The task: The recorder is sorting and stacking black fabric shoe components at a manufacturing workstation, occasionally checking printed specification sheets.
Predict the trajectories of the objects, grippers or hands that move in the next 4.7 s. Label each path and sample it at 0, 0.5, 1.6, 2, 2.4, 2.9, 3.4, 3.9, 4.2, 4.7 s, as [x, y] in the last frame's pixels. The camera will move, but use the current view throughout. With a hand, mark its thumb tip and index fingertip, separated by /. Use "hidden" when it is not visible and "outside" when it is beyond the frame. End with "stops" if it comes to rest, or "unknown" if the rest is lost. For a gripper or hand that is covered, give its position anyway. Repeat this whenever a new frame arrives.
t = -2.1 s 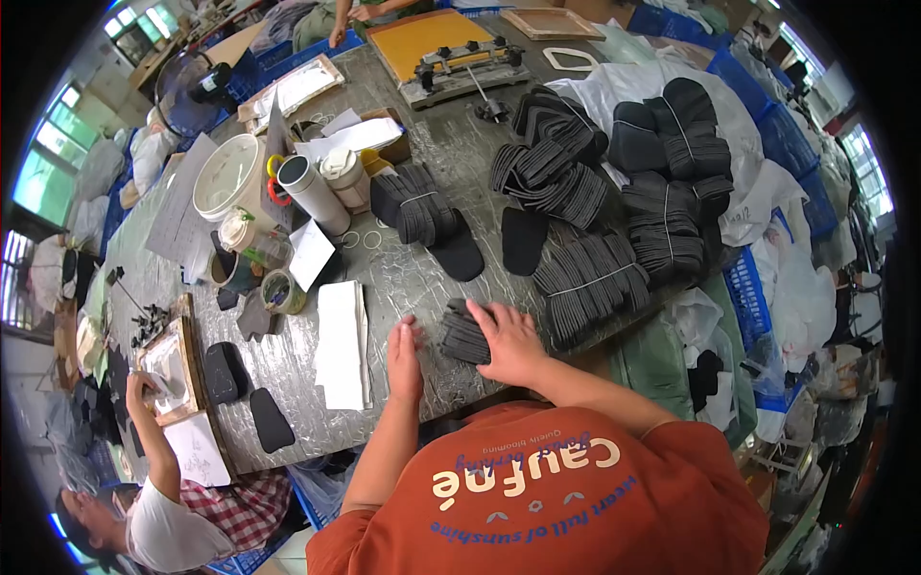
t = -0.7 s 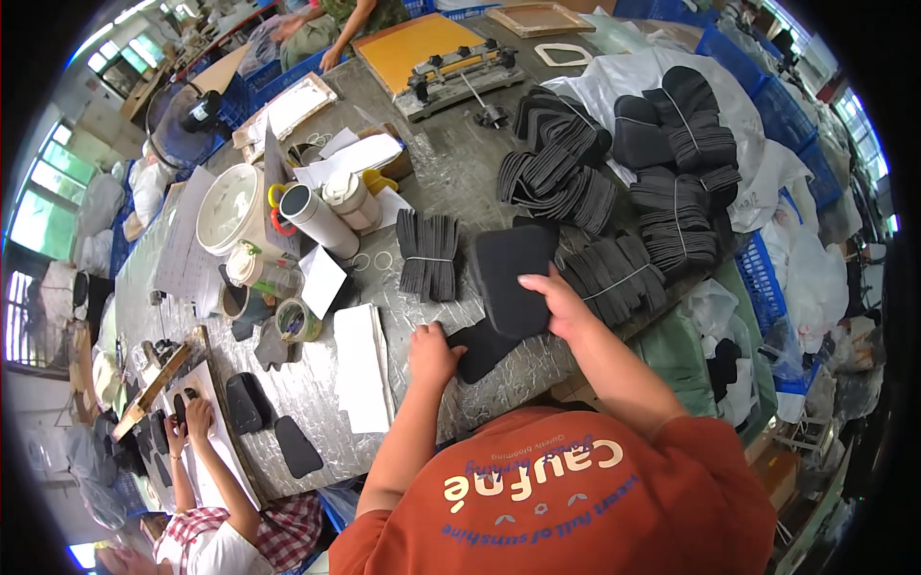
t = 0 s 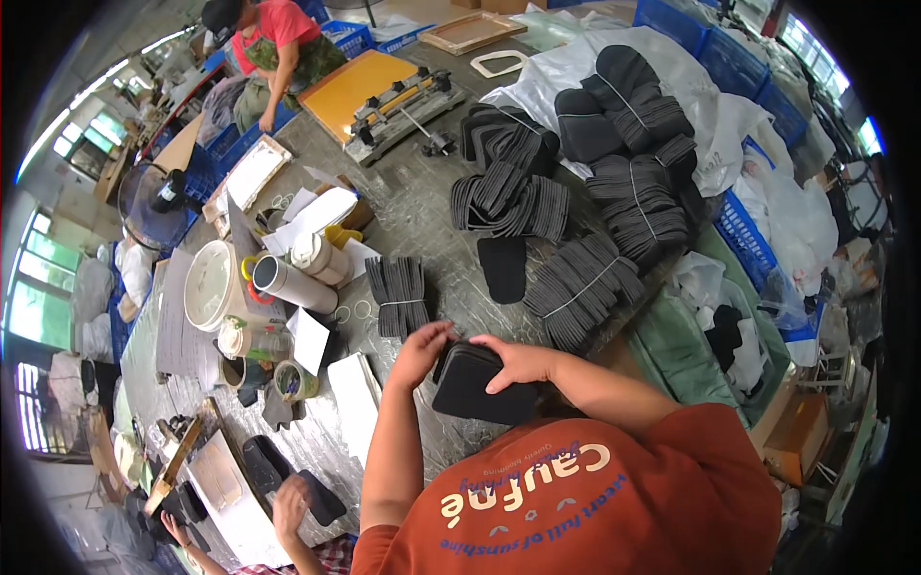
small stack of black fabric pieces: [482, 382] [520, 316] [444, 290] [444, 290] [444, 290] [455, 316] [462, 330] [380, 332] [402, 315] [402, 315]
short bundle of black fabric pieces: [399, 296] [399, 296] [365, 331] [409, 330] [442, 359] [487, 271] [452, 281] [349, 301] [352, 304] [358, 302]
long bundle of black fabric pieces: [583, 289] [583, 289] [583, 289] [583, 289] [583, 289] [583, 289] [583, 289] [583, 289] [583, 289] [563, 308]
left hand: [442, 338]/[449, 327] [508, 321]/[508, 293] [379, 352]/[364, 329] [446, 390]/[428, 369] [468, 398]/[451, 390] [446, 414]/[442, 416] [409, 316]/[428, 311] [310, 333]/[307, 321] [335, 328]/[317, 317] [538, 341]/[533, 330]
right hand: [492, 400]/[468, 354] [537, 323]/[529, 287] [430, 348]/[425, 302] [434, 320]/[439, 268] [482, 317]/[437, 286] [510, 228]/[488, 234] [452, 259]/[441, 270] [338, 285]/[384, 263] [441, 267]/[453, 235] [580, 297]/[590, 257]

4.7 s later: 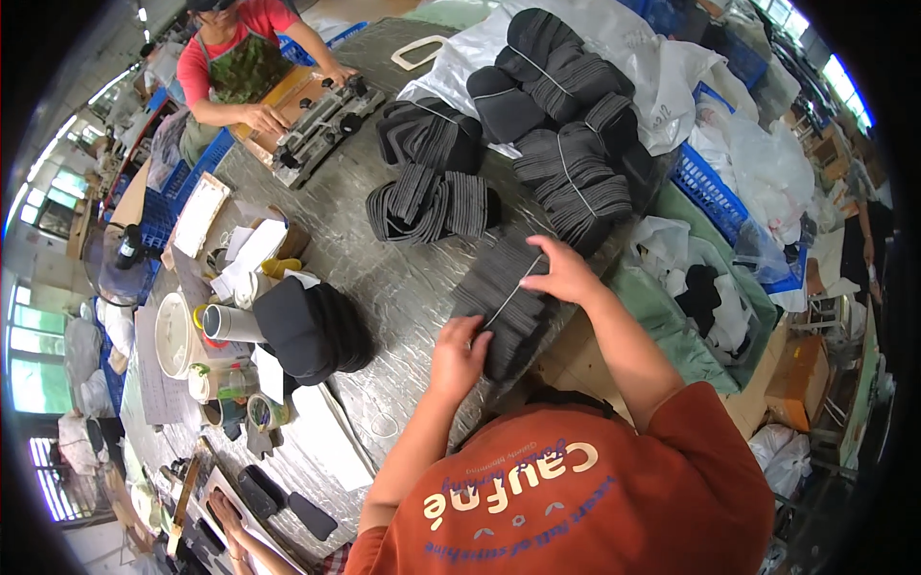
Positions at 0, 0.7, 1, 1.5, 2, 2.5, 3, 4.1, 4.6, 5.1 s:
long bundle of black fabric pieces: [505, 302] [492, 367] [502, 354] [465, 326] [445, 309] [446, 304] [440, 311] [441, 304] [440, 303] [434, 301]
white rubber band: [511, 295] [467, 373] [458, 396] [383, 421] stops
left hand: [484, 338]/[478, 327] [437, 321]/[447, 324] [406, 371]/[410, 375] [481, 385]/[465, 375] [322, 385]/[316, 382] [470, 374]/[445, 362] [470, 386]/[463, 364] [406, 354]/[397, 343] [414, 334]/[405, 315] [410, 360]/[386, 342]
right hand: [528, 285]/[536, 240] [506, 355]/[477, 303] [526, 347]/[505, 300] [442, 284]/[432, 241] [510, 348]/[480, 300] [506, 344]/[504, 293] [499, 340]/[491, 309] [488, 344]/[497, 304] [477, 355]/[488, 278] [469, 350]/[483, 277]

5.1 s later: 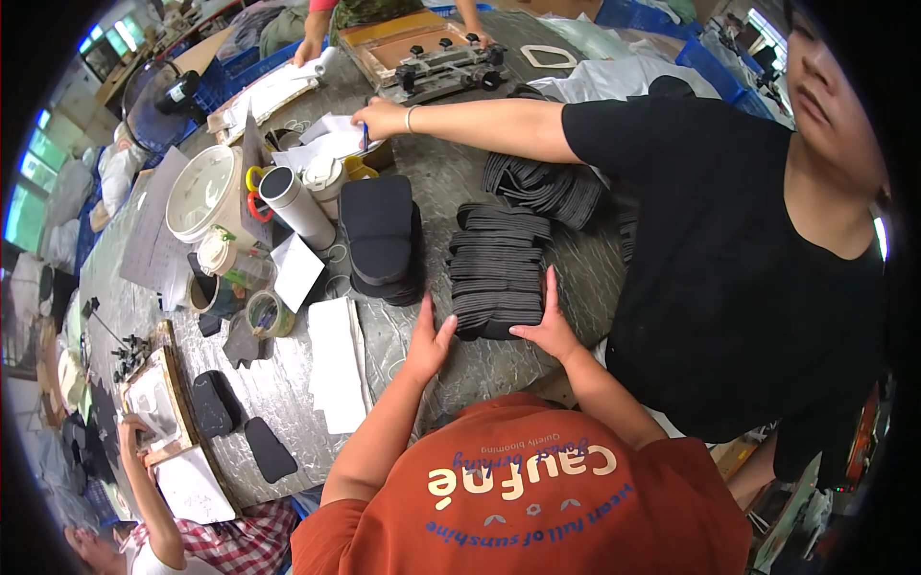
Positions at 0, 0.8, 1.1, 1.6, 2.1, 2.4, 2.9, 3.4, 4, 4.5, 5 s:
long bundle of black fabric pieces: [498, 270] [486, 273] [474, 250] [468, 251] stops
left hand: [451, 319]/[426, 294] [494, 368]/[487, 353] [476, 318]/[462, 315] [460, 309]/[448, 315] [408, 381]/[403, 375] [409, 367]/[400, 365] [404, 362]/[400, 363] [404, 358]/[402, 356] [329, 302]/[321, 296] [437, 366]/[434, 351] [427, 363]/[426, 353]
right hand: [511, 329]/[551, 267] [529, 239]/[542, 226] [520, 254]/[536, 237] [484, 331]/[508, 290] [526, 332]/[527, 317] [510, 351]/[510, 341] [507, 348]/[508, 335] [686, 330]/[686, 309] [715, 300]/[693, 288] [504, 355]/[506, 344] [496, 354]/[499, 345]

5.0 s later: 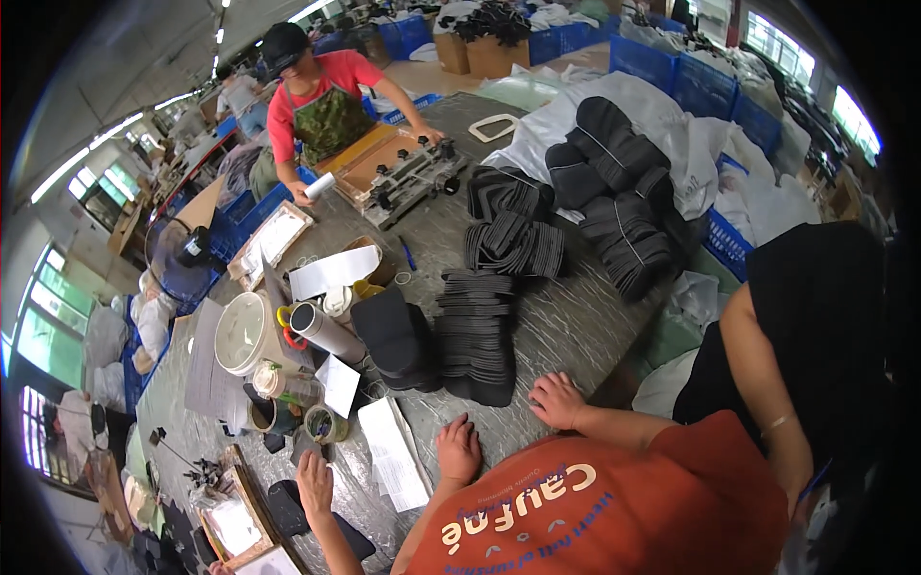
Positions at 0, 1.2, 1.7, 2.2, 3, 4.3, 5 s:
left hand: [473, 435]/[470, 427] [420, 274]/[416, 275] [341, 248]/[346, 254] [332, 281]/[347, 267] [444, 276]/[439, 268] [608, 293]/[600, 289] [668, 298]/[671, 295]

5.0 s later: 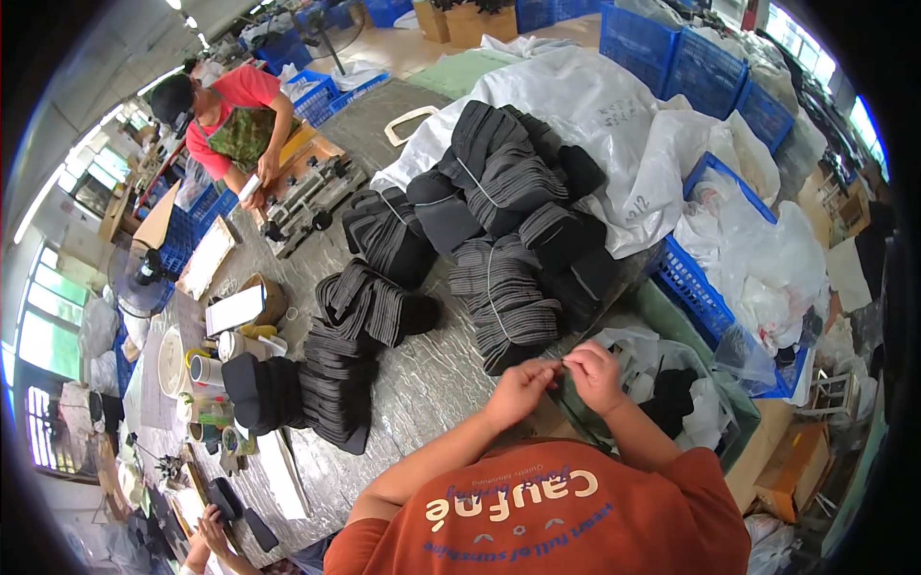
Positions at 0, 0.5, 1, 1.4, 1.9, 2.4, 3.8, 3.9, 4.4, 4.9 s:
curled bundle of black fabric pieces: [373, 303] [373, 303] [373, 303] [373, 303] [372, 303] [402, 351] [434, 413] [437, 409] [441, 400] [433, 359]
white rubber band: hidden hidden hidden hidden hidden hidden [413, 432] [403, 426] [433, 449] hidden
left hand: [551, 374]/[560, 368] [550, 397]/[547, 405] [517, 408]/[517, 411] [471, 439]/[470, 443] [345, 314]/[342, 312] [361, 348]/[360, 344] [381, 397]/[379, 399] [366, 389]/[365, 391] [387, 430]/[389, 427] [400, 433]/[405, 436]
right hand: [567, 364]/[571, 361] [580, 322]/[581, 315] [504, 238]/[506, 237] [618, 297]/[617, 297] [438, 330]/[414, 292] [461, 388]/[442, 350] [444, 403]/[425, 362] [446, 408]/[427, 368] [458, 404]/[447, 360] [455, 428]/[417, 397]

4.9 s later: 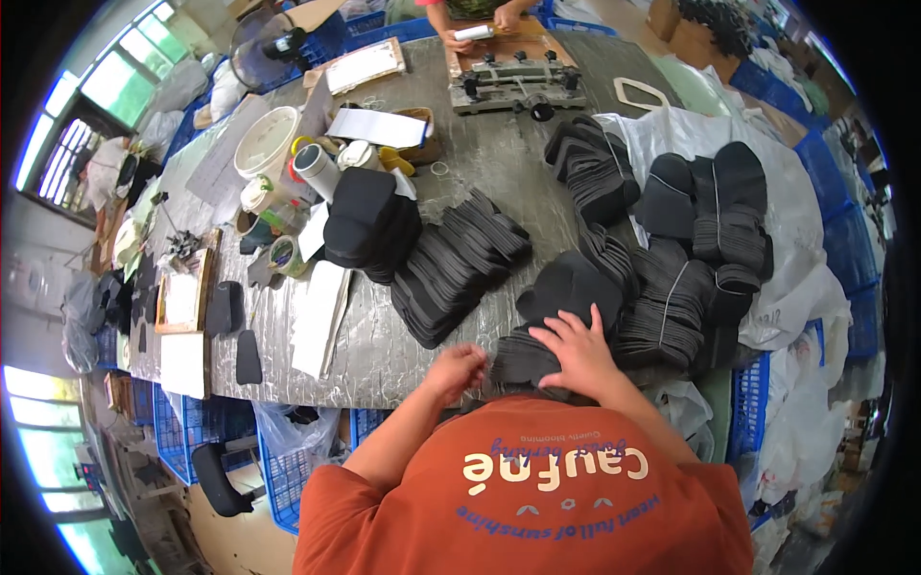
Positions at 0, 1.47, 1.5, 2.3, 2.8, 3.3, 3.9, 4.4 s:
curled bundle of black fabric pieces: [567, 309] [555, 303] [554, 301] [550, 294] [551, 284] [557, 288] [557, 298] [557, 300]
left hand: [481, 353]/[483, 359] [476, 362]/[483, 319] [474, 352]/[480, 312] [479, 314]/[477, 289] [514, 341]/[532, 299] [506, 340]/[528, 302] [513, 301]/[524, 282] [556, 301]/[556, 289]
right hand: [544, 383]/[534, 333] [551, 380]/[568, 359] [558, 374]/[572, 359] [528, 377]/[532, 358] [569, 331]/[587, 317] [591, 299]/[600, 302] [526, 368]/[530, 361] [587, 307]/[600, 300]

